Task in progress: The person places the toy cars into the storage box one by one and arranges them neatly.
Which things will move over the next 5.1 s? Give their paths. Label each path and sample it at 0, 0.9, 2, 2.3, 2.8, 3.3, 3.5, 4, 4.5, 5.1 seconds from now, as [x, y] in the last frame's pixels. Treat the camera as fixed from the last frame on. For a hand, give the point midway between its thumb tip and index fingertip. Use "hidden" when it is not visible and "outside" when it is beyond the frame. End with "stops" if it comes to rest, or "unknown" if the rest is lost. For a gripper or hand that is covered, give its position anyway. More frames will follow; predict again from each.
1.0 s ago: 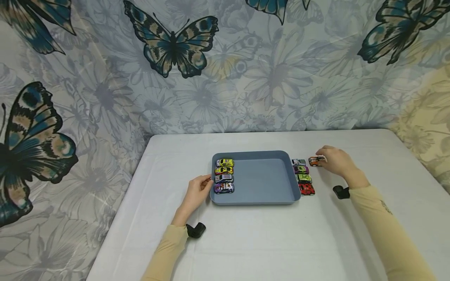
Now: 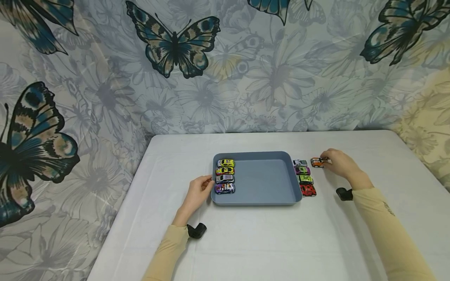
orange and white toy car: [319, 162] [318, 156] [273, 169] [260, 176] [244, 188] [235, 196] [231, 197] [225, 197] stops
right hand: [330, 161] [328, 157] [281, 171] [268, 178] [251, 190] [242, 196] [239, 198] [232, 199] stops

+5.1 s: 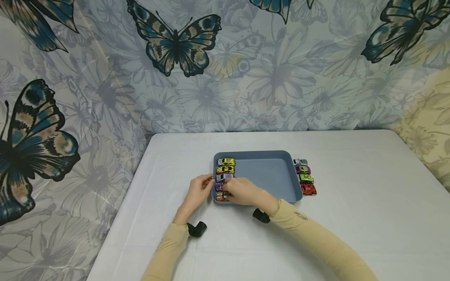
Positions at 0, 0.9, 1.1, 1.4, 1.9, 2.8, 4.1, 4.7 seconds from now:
red toy car: [309, 189] [309, 189] [309, 189] [309, 189] [309, 189] [308, 189] [312, 184] [304, 168]
right hand: [232, 198] [262, 187] [273, 186] [289, 185] [310, 183] [314, 189] [319, 185] [311, 171]

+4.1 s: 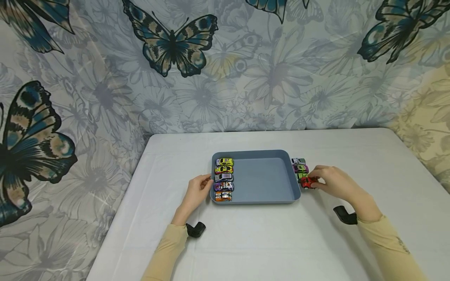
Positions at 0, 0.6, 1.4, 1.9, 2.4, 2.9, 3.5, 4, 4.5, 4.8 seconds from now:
red toy car: [309, 183] [301, 167] [273, 161] [259, 162] [250, 162] [245, 160] stops
right hand: [317, 184] [309, 170] [281, 163] [265, 165] [255, 162] [252, 162] [251, 163] [255, 160] [277, 158] [290, 161]

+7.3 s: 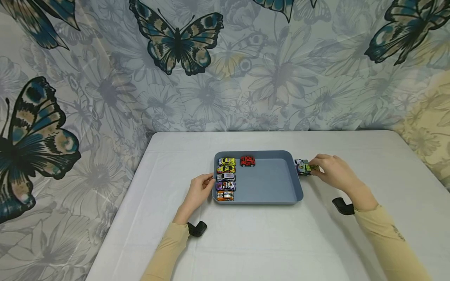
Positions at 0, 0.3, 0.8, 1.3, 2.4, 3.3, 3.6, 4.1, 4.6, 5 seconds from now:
lime green toy car: [307, 168] [302, 163] [284, 162] [265, 164] [249, 169] stops
right hand: [317, 171] [312, 166] [294, 165] [273, 166] [256, 171] [257, 167] [267, 160] [291, 160] [305, 166] [307, 169]

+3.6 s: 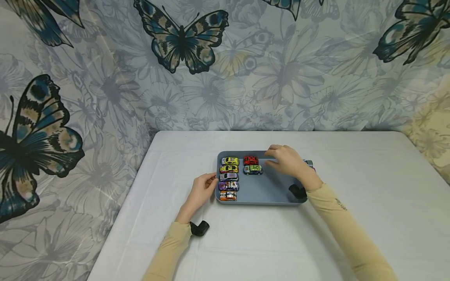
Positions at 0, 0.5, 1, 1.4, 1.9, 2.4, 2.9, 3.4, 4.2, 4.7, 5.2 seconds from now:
purple and green toy car: [308, 171] [308, 171] [308, 171] [308, 171] [307, 171] [309, 171] [309, 165] [302, 162] [268, 168] [258, 176] [255, 177]
right hand: [271, 160] [295, 161] [309, 167] [312, 170] [313, 172] [314, 172] [318, 168] [311, 163] [277, 170] [265, 177] [261, 178]

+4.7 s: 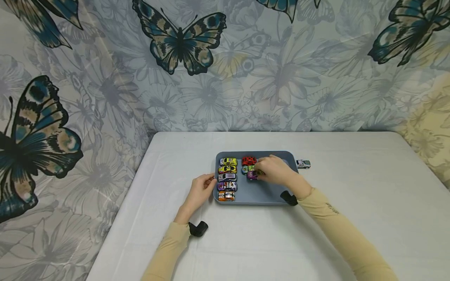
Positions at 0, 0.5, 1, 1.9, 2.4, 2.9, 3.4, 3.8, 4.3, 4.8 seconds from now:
right hand: [263, 177] [259, 178] [258, 180] [258, 179] [271, 167] [295, 162] [308, 163] stops

